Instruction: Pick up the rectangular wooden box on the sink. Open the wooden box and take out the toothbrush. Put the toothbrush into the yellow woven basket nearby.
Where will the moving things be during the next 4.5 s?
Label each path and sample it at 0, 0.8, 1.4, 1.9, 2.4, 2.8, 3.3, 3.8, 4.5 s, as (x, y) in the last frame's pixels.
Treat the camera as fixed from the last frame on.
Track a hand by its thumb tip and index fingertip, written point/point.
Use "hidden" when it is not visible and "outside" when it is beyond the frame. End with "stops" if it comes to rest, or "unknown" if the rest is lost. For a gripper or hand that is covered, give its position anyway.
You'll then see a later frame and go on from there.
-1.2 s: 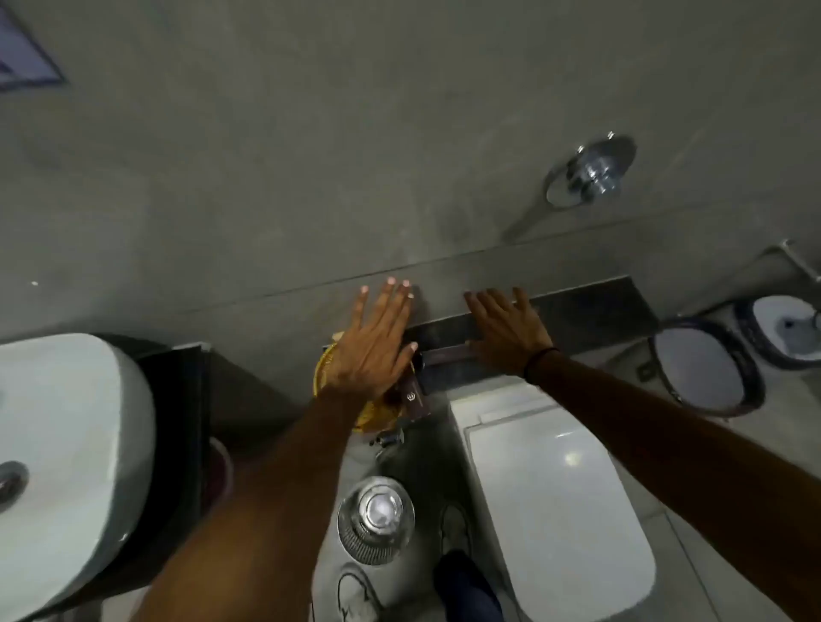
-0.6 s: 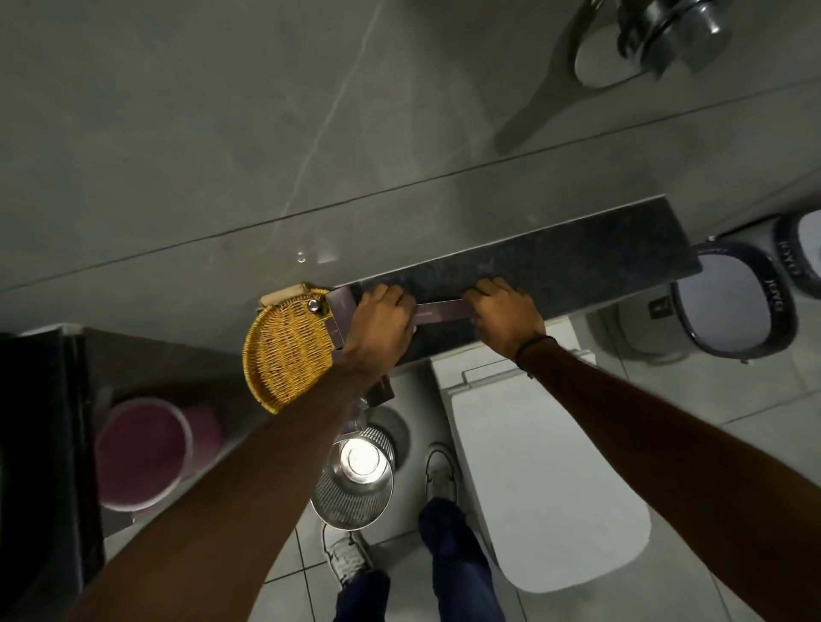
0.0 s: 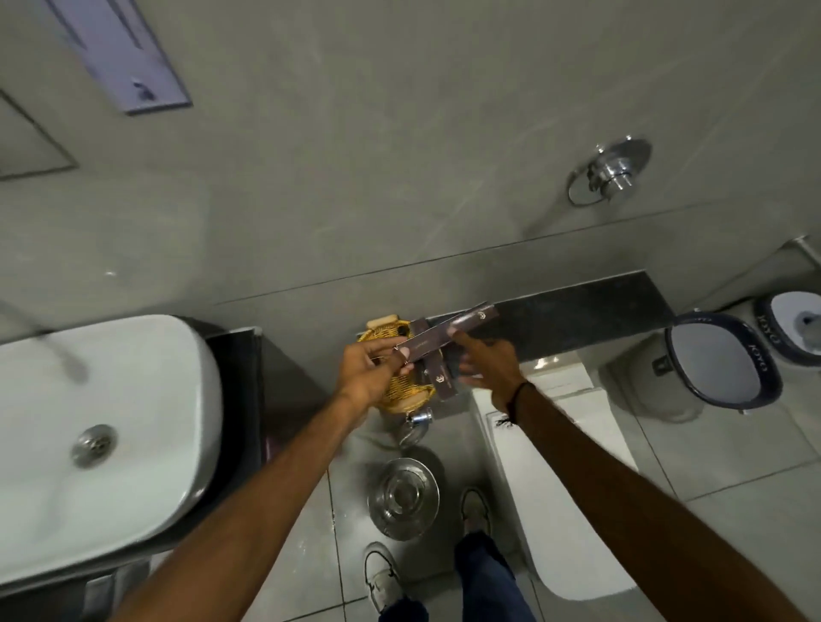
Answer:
long brown rectangular box: (443, 333) (415, 254) (408, 234) (448, 284) (425, 414) (409, 500) stops
white toothbrush: hidden hidden hidden (327, 330) (335, 371) (340, 397) (387, 360) (398, 348) (387, 363)
small toothpaste tube with red cap: hidden hidden hidden (304, 356) (310, 391) (313, 407) (351, 390) (366, 370) (379, 386)
left hand: (408, 353)/(406, 341) (317, 339)/(319, 321) (322, 324)/(346, 330) (263, 332)/(283, 355) (274, 359)/(287, 388) (286, 367)/(291, 395) (341, 351)/(328, 374) (367, 355)/(360, 359) (366, 371)/(366, 371)
right hand: (451, 335)/(462, 346) (354, 280)/(369, 280) (316, 288)/(349, 263) (408, 322)/(430, 301) (394, 486)/(400, 457) (384, 397)/(386, 389) (405, 377)/(409, 377) (408, 352)/(406, 352) (397, 362)/(401, 365)

